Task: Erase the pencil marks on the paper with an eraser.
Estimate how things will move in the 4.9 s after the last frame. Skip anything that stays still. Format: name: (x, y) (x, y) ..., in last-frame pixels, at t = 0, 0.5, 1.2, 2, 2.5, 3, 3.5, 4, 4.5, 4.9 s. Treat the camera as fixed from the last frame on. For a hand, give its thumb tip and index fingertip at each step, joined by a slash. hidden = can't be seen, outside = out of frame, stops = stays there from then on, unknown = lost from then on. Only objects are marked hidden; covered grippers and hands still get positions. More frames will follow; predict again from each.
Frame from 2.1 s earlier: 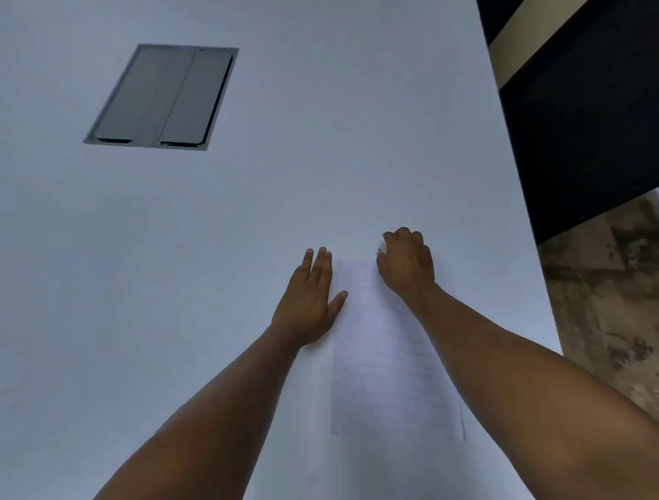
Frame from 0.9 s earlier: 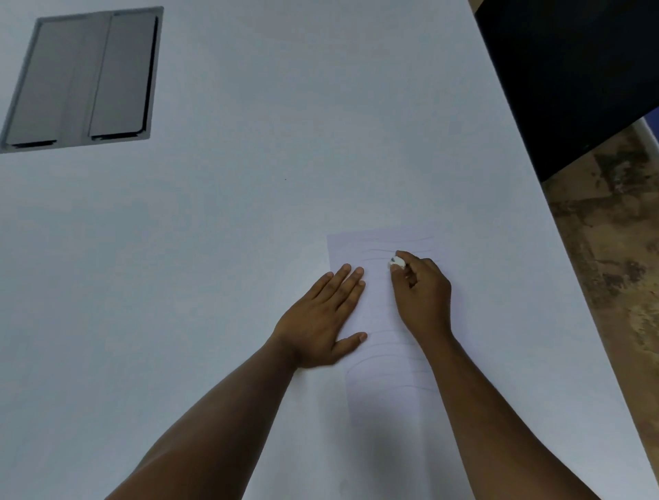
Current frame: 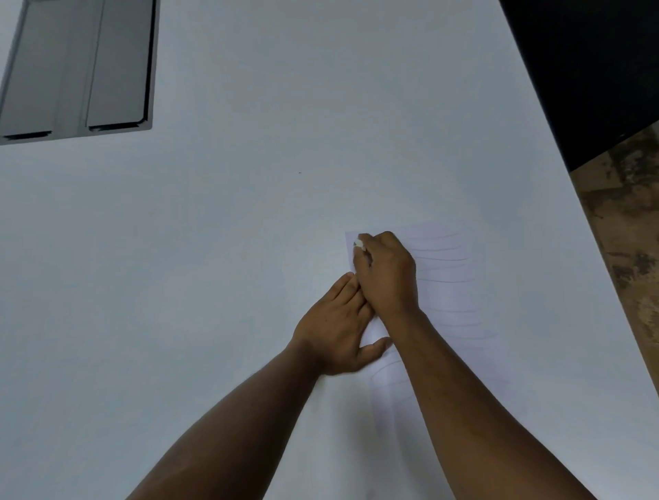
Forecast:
small white eraser: (359, 245) (371, 238) (394, 257) (414, 237) (429, 237) (436, 236) (420, 234) (414, 234) (401, 235) (425, 232)
left hand: (389, 333)/(383, 284) (388, 332)/(383, 279) (384, 308)/(372, 254) (372, 278)/(354, 233) stops
right hand: (361, 246)/(363, 236) (372, 238)/(372, 231) (393, 259)/(394, 249) (413, 241)/(414, 247) (428, 242)/(428, 249) (434, 240)/(434, 248) (423, 236)/(422, 247) (416, 234)/(415, 243) (400, 235)/(402, 233) (425, 234)/(425, 230)

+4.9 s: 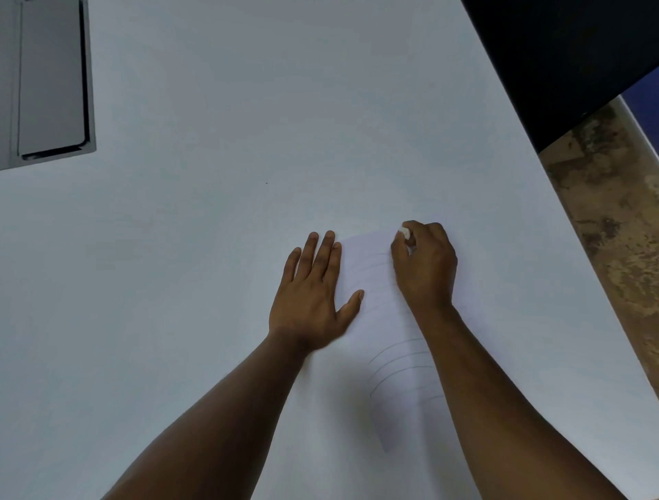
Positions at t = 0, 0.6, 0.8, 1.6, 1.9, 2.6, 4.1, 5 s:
small white eraser: (405, 233) (383, 261) (396, 252) (397, 249) (424, 232) (394, 251) (350, 257) (386, 251)
white paper sheet with pencil lines: (416, 321) (417, 335) (417, 334) (417, 332) (418, 332) (424, 313) stops
left hand: (355, 288)/(331, 241) (362, 296)/(345, 247) (361, 297)/(343, 248) (361, 297)/(344, 246) (362, 297)/(344, 247) (364, 294)/(332, 240) (368, 301)/(334, 241) (368, 300)/(332, 241)
right hand: (405, 236)/(404, 231) (381, 264)/(383, 255) (396, 254)/(396, 250) (403, 250)/(401, 244) (426, 236)/(423, 230) (393, 252)/(395, 241) (354, 254)/(353, 252) (390, 253)/(386, 254)

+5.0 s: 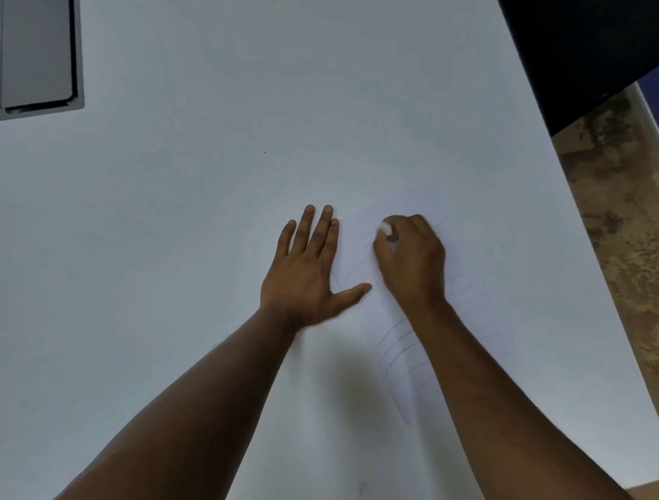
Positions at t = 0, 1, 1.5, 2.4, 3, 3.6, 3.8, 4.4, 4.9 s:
small white eraser: (385, 229) (379, 229) (388, 224) (419, 216) (390, 229) (417, 216) (405, 222) (424, 191) (379, 225)
left hand: (364, 278)/(330, 216) (364, 279)/(331, 216) (363, 279)/(331, 215) (362, 282)/(345, 225) stops
right hand: (389, 231)/(386, 232) (382, 229)/(381, 235) (389, 224)/(389, 224) (423, 218)/(420, 223) (396, 228)/(398, 234) (421, 216)/(420, 221) (409, 223)/(410, 228) (429, 192)/(429, 199) (385, 224)/(385, 225)

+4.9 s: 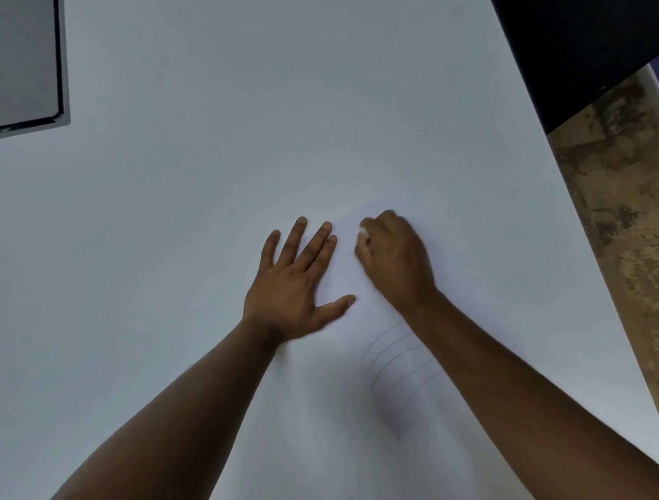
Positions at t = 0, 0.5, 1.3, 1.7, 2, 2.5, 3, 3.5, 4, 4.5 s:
small white eraser: (364, 233) (352, 240) (422, 204) (388, 222) (434, 200) (398, 244) (376, 233) (380, 226) (385, 217) (393, 254)
left hand: (347, 292)/(329, 233) (347, 291)/(329, 233) (348, 291)/(328, 233) (347, 290)/(329, 232) (345, 289)/(327, 232) (372, 264)/(346, 214) (386, 271)/(347, 220) (386, 268)/(347, 218) (385, 268)/(347, 218) (362, 251)/(341, 213)
right hand: (369, 232)/(370, 233) (358, 240)/(356, 233) (430, 205)/(422, 200) (395, 224)/(393, 221) (431, 203)/(429, 194) (397, 244)/(399, 238) (382, 229)/(382, 230) (385, 224)/(388, 228) (392, 213)/(393, 217) (390, 255)/(390, 252)

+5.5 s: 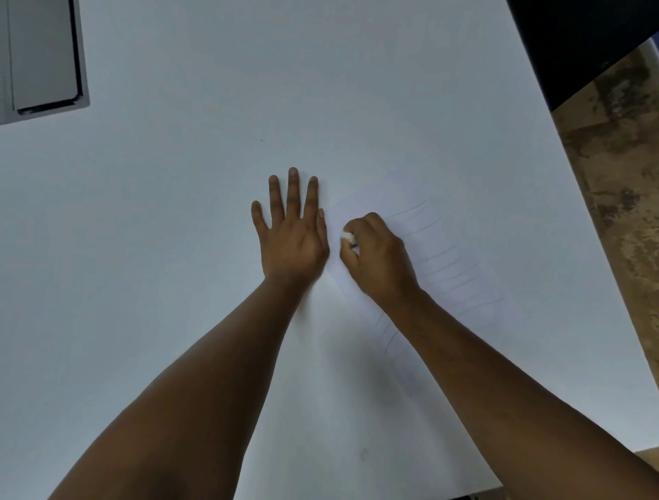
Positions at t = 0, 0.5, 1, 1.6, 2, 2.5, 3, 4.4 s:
small white eraser: (348, 237) (353, 235) (388, 233) (353, 242) (376, 225) (429, 203) (438, 204) (427, 217)
left hand: (317, 211)/(306, 177) (324, 213)/(318, 185) (322, 200)/(302, 172) (331, 207)/(316, 173) (333, 207)/(316, 173) (333, 207)/(319, 175) (334, 207)/(319, 174) (338, 209)/(320, 175)
right hand: (348, 237)/(351, 236) (353, 233)/(356, 233) (386, 234)/(388, 232) (352, 239)/(356, 240) (379, 222)/(382, 232) (431, 202)/(434, 212) (445, 202)/(446, 210) (433, 219)/(427, 218)

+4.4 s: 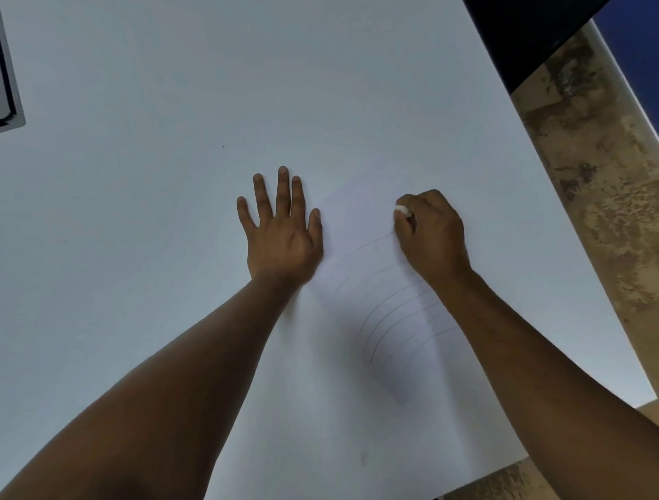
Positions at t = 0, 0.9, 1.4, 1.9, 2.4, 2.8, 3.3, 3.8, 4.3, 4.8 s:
small white eraser: (403, 210) hidden hidden hidden (335, 267) (409, 209) (374, 253) (344, 257) (358, 263) (351, 258)
left hand: (312, 211)/(289, 177) (313, 211)/(289, 178) (314, 212)/(289, 178) (314, 212)/(290, 178) (314, 211)/(290, 177) (312, 212)/(290, 179) (312, 211)/(290, 177) (312, 212)/(290, 179) (306, 208)/(290, 178) (334, 304)/(292, 246)
right hand: (408, 211)/(402, 211) (367, 236)/(362, 238) (419, 199)/(416, 204) (407, 207)/(405, 213) (333, 270)/(336, 261) (414, 208)/(412, 215) (376, 233)/(373, 249) (347, 255)/(348, 258) (355, 260)/(356, 249) (351, 258)/(348, 255)

